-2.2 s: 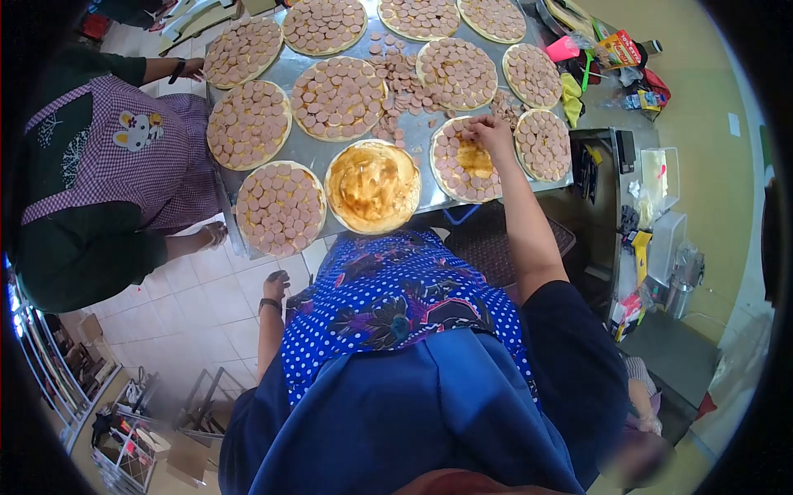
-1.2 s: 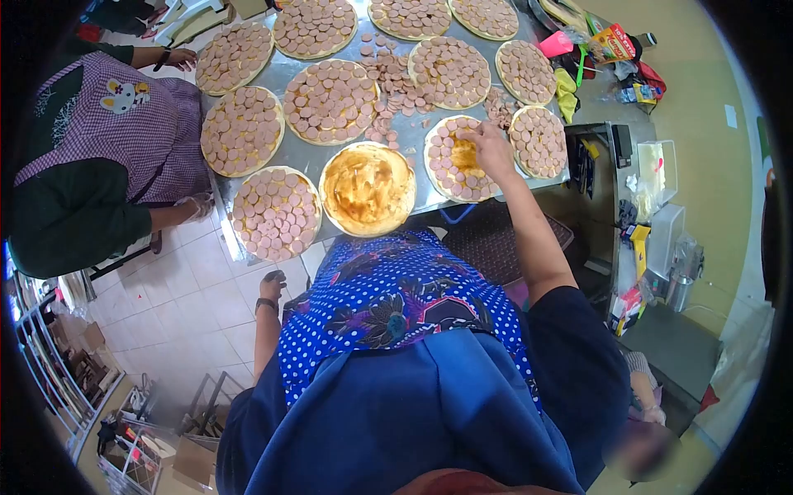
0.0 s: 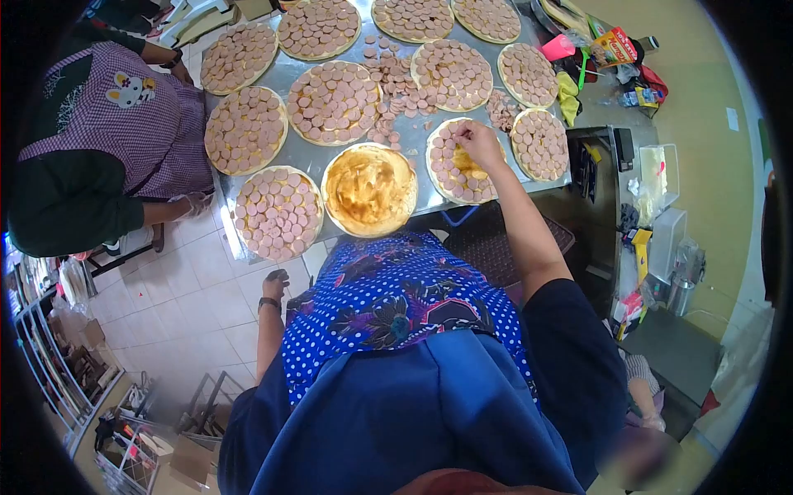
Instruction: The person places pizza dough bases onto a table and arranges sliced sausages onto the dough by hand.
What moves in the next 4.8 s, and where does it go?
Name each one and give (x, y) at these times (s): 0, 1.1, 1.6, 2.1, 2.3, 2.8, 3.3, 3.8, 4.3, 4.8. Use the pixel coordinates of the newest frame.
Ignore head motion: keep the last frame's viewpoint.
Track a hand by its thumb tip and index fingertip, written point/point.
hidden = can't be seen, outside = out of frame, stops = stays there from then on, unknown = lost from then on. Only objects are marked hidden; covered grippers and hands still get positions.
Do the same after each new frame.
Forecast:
small bunch of pink sausage slices: hidden (402, 102) (488, 148) (486, 146) (482, 146) (484, 146) (497, 160) (489, 162) (479, 151) (467, 139)
left hand: (283, 272)/(285, 268) (281, 279)/(283, 277) (277, 267)/(280, 264) (281, 277)/(281, 273) (282, 274)/(283, 273) (280, 277)/(281, 274) (286, 281)/(287, 282) (302, 290)/(302, 291) (309, 293)/(311, 293) (301, 291)/(306, 292)
right hand: (459, 139)/(461, 137) (404, 103)/(404, 103) (486, 148)/(485, 147) (484, 145)/(486, 145) (480, 147)/(486, 146) (485, 144)/(485, 142) (494, 155)/(494, 150) (488, 158)/(489, 154) (480, 149)/(481, 144) (468, 138)/(469, 133)

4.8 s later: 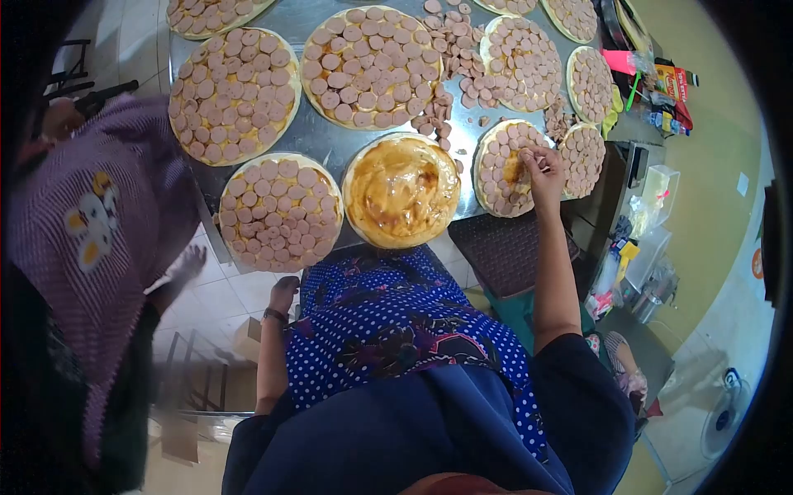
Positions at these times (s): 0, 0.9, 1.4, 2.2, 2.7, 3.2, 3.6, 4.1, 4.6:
small bunch of pink sausage slices: (528, 156) (539, 164) (540, 174) (552, 190) (538, 185) (535, 191) (536, 175) hidden hidden
small bunch of pink sausage slices: hidden hidden hidden hidden hidden hidden (482, 98) (475, 92) (509, 124)
left hand: (294, 281)/(298, 278) (301, 288)/(302, 287) (295, 266)/(295, 263) (292, 261)/(294, 248) (296, 256)/(295, 249) (289, 249)/(292, 247) (290, 260)/(294, 256) (299, 279)/(299, 275) (291, 271)/(291, 264)
right hand: (529, 156)/(531, 149) (537, 166)/(540, 165) (545, 178)/(546, 177) (554, 193)/(551, 183) (541, 188)/(545, 184) (535, 194)/(539, 188) (537, 177)/(540, 177) (476, 111)/(479, 101) (524, 133)/(521, 127)

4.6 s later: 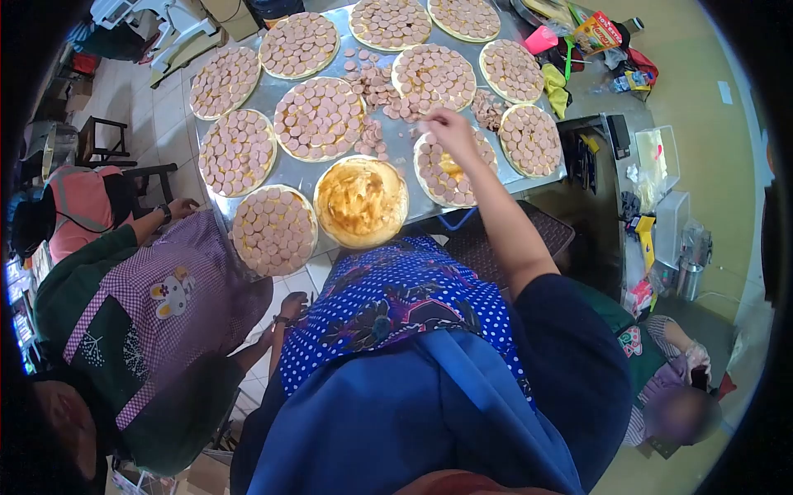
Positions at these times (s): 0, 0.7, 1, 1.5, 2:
small bunch of pink sausage slices: (424, 124) (421, 118) (397, 107) (452, 156) (460, 168)
right hand: (429, 124)/(427, 120) (425, 128)/(424, 121) (404, 110)/(401, 105) (453, 159)/(454, 152) (456, 171)/(459, 168)

